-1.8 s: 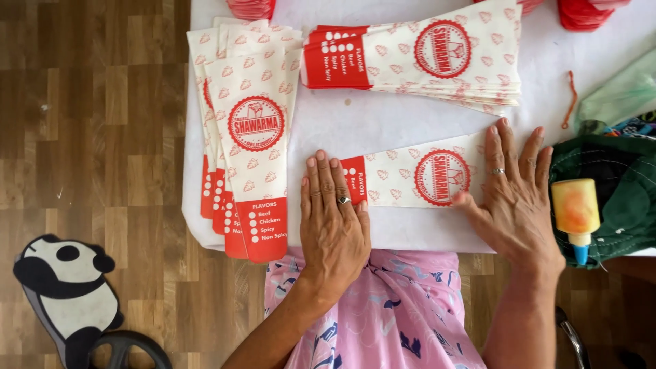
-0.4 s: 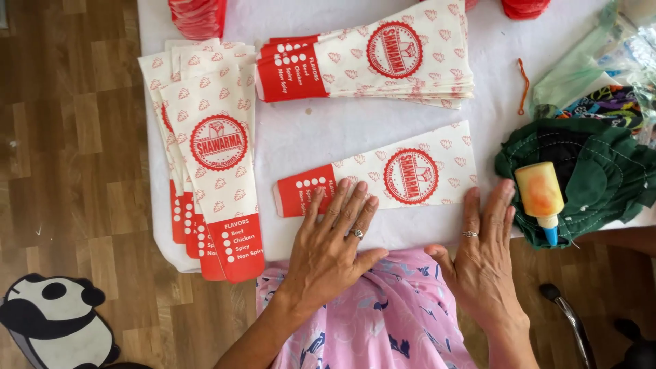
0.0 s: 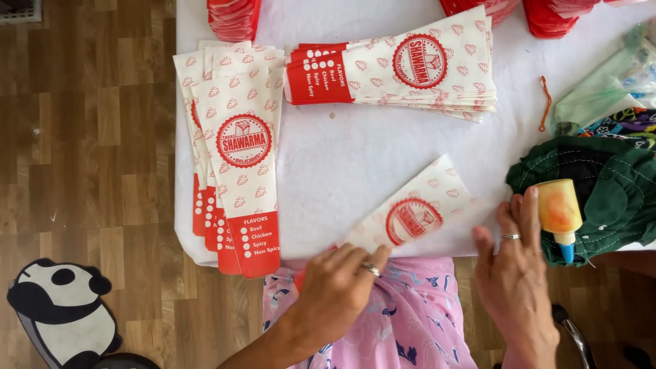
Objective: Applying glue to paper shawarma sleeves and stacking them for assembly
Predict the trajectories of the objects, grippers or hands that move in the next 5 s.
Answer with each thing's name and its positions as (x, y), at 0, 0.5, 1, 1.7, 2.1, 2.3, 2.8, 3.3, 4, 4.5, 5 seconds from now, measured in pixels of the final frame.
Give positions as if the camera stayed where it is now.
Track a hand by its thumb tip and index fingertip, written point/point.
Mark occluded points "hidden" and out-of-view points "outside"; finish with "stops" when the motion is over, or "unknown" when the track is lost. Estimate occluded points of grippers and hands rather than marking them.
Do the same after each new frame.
yellow glue bottle with blue tip: (560, 211) (560, 211) (558, 205) (623, 220) (555, 217) (536, 213) (564, 215) (447, 214) (532, 203) (563, 217) (563, 217)
red and white paper shawarma sleeve: (392, 232) (229, 168) (232, 162) stops
red and white paper shawarma sleeve: (395, 67) (389, 67) (404, 179) (404, 180) (405, 183) (404, 185) (405, 184) (405, 187) (398, 186) (395, 176) (395, 173)
left hand: (374, 275)/(386, 246) (218, 197)/(192, 172) (366, 213)/(371, 183) (366, 200)/(363, 203) (370, 192)/(362, 197) (370, 188)/(360, 192) (368, 187)/(357, 192) (360, 185)/(353, 188) (361, 191)/(351, 191) (356, 204)/(351, 200) (348, 204)/(358, 196)
right hand: (479, 229)/(503, 214) (429, 99)/(427, 63) (552, 204)/(554, 190) outside/(655, 211) (561, 224)/(593, 217) (536, 215)/(568, 209) (568, 215)/(597, 222) (445, 221)/(468, 206) (551, 198)/(581, 193) (486, 203)/(485, 198) (472, 203)/(471, 198)

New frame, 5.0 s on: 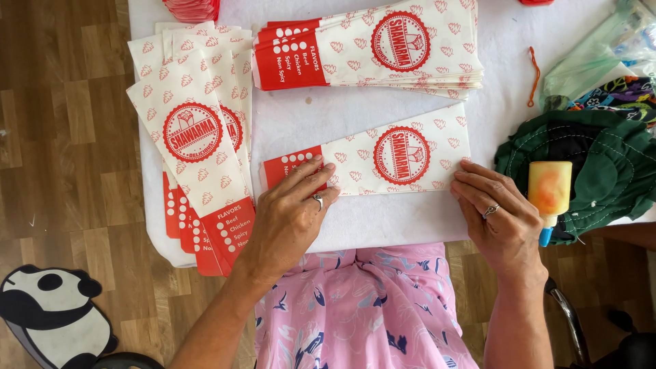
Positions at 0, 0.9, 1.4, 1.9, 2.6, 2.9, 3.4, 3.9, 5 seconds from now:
left hand: (326, 198)/(336, 189) (358, 222)/(371, 189) (366, 226)/(367, 195) (368, 221)/(372, 197) (399, 176)/(393, 150) (310, 189)/(295, 153) (283, 220)/(284, 202) (280, 217)/(283, 201) (297, 186)/(280, 161)
right hand: (456, 189)/(453, 185) (454, 196)/(457, 193) (464, 193)/(471, 186) (382, 167)/(377, 145) (429, 156)/(446, 117) (428, 157)/(445, 118) (425, 158)/(445, 120) stops

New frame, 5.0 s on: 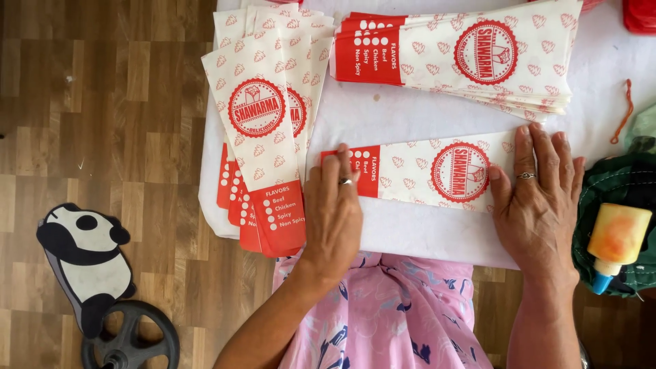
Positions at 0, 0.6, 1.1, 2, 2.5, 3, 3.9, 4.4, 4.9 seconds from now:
yellow glue bottle with blue tip: (617, 238) (617, 238) (617, 238) (617, 238) (617, 238) (621, 236) (589, 230) (602, 231) (537, 217)
red and white paper shawarma sleeve: (434, 171) (429, 170) (429, 170) (428, 250) (260, 145) (263, 139) stops
red and white paper shawarma sleeve: (457, 51) (457, 51) (457, 51) (457, 51) (455, 157) (454, 170) stops
left hand: (354, 173)/(343, 146) (345, 183)/(324, 147) (347, 182)/(325, 145) (410, 281)/(444, 248) (261, 177)/(247, 154) (411, 198)/(418, 181) (413, 174)/(406, 180) (410, 166)/(402, 174) (406, 159)/(397, 165)
right hand: (490, 169)/(522, 131) (519, 159)/(559, 129) (491, 166)/(548, 129) (538, 115)/(536, 80) (496, 192)/(491, 177) (593, 237)/(651, 233) (581, 237)/(623, 232) (596, 230)/(635, 236) (529, 218)/(562, 218)

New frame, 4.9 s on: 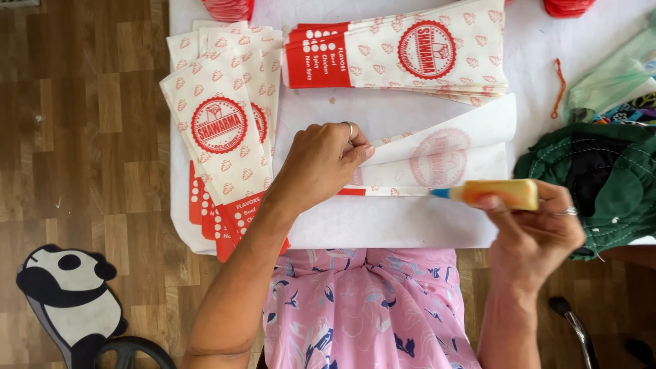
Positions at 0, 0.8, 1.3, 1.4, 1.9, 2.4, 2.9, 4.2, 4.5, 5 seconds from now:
yellow glue bottle with blue tip: (493, 194) (510, 174) (593, 200) stops
left hand: (367, 153)/(360, 159) (368, 168)/(364, 172) (367, 196)/(373, 188) (357, 202)/(360, 191) (348, 202)/(357, 189) (351, 199)/(354, 191) (373, 206)/(383, 178) (339, 166)/(335, 127) (334, 162)/(303, 137) (344, 167)/(305, 139)
right hand: (488, 197)/(517, 193) (515, 172)/(552, 156) (501, 198)/(497, 194) (490, 203)/(485, 196) (494, 201)/(489, 198) (494, 199)/(493, 196) (489, 197)/(487, 196) (410, 187)/(432, 126) (473, 148)/(487, 121) (401, 173)/(433, 117)

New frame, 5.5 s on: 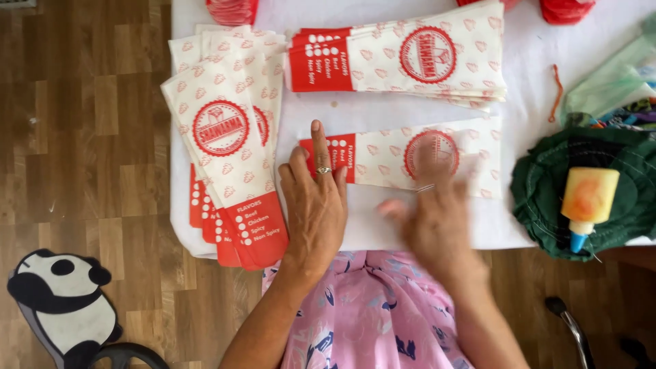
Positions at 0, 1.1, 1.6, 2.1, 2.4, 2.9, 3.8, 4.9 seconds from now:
yellow glue bottle with blue tip: (588, 199) (588, 199) (596, 198) (625, 200) (614, 199) (505, 194) (426, 194) (591, 216)
red and white paper shawarma sleeve: (405, 159) (277, 167) (240, 156) stops
red and white paper shawarma sleeve: (402, 58) (404, 68) (408, 166) (407, 162) (407, 162) (409, 167) (408, 159) (407, 161)
left hand: (342, 164)/(314, 123) (243, 208)/(227, 207) (347, 197)/(350, 185) (364, 189)/(366, 182) (362, 187)/(357, 187) (362, 169)/(357, 169) (353, 158)/(348, 166) (358, 193)/(363, 189)
right hand: (371, 212)/(408, 159) (431, 104)/(424, 85) (575, 202)/(599, 190) (654, 211)/(647, 185) (651, 210)/(649, 188) (505, 199)/(531, 187) (429, 202)/(448, 184) (511, 197)/(509, 199)

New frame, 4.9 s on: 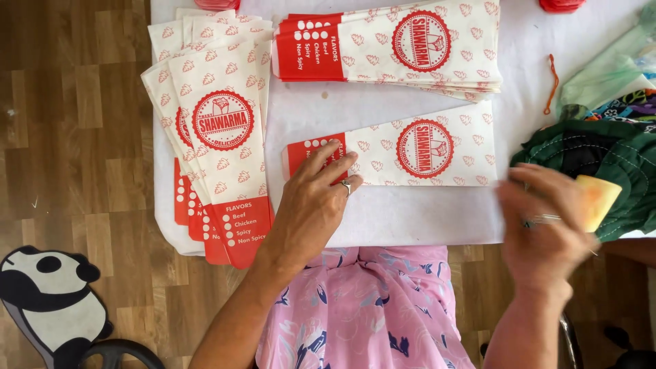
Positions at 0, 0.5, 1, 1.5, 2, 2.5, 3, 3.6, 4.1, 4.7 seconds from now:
red and white paper shawarma sleeve: (398, 153) (396, 153) (397, 152) (398, 151) (392, 154) (388, 154) (403, 151) (262, 195) (218, 164) (221, 155)
red and white paper shawarma sleeve: (395, 45) (395, 45) (395, 45) (395, 45) (395, 45) (395, 45) (395, 45) (395, 45) (395, 45) (397, 162)
left hand: (348, 186)/(354, 181) (352, 185)/(355, 179) (374, 212)/(375, 181) (365, 219)/(375, 180) (376, 185)/(378, 136) (371, 181)/(302, 136) (402, 238)/(385, 160) (203, 229)/(170, 195) (221, 182)/(217, 168) (190, 154)/(189, 194)
right hand: (502, 188)/(500, 191) (462, 186)/(462, 181) (421, 197)/(421, 168) (426, 163)/(430, 137) (389, 189)/(409, 118) (423, 185)/(453, 110) (430, 230)/(473, 166) (407, 201)/(404, 151) (401, 120)/(412, 75) (434, 198)/(431, 187)

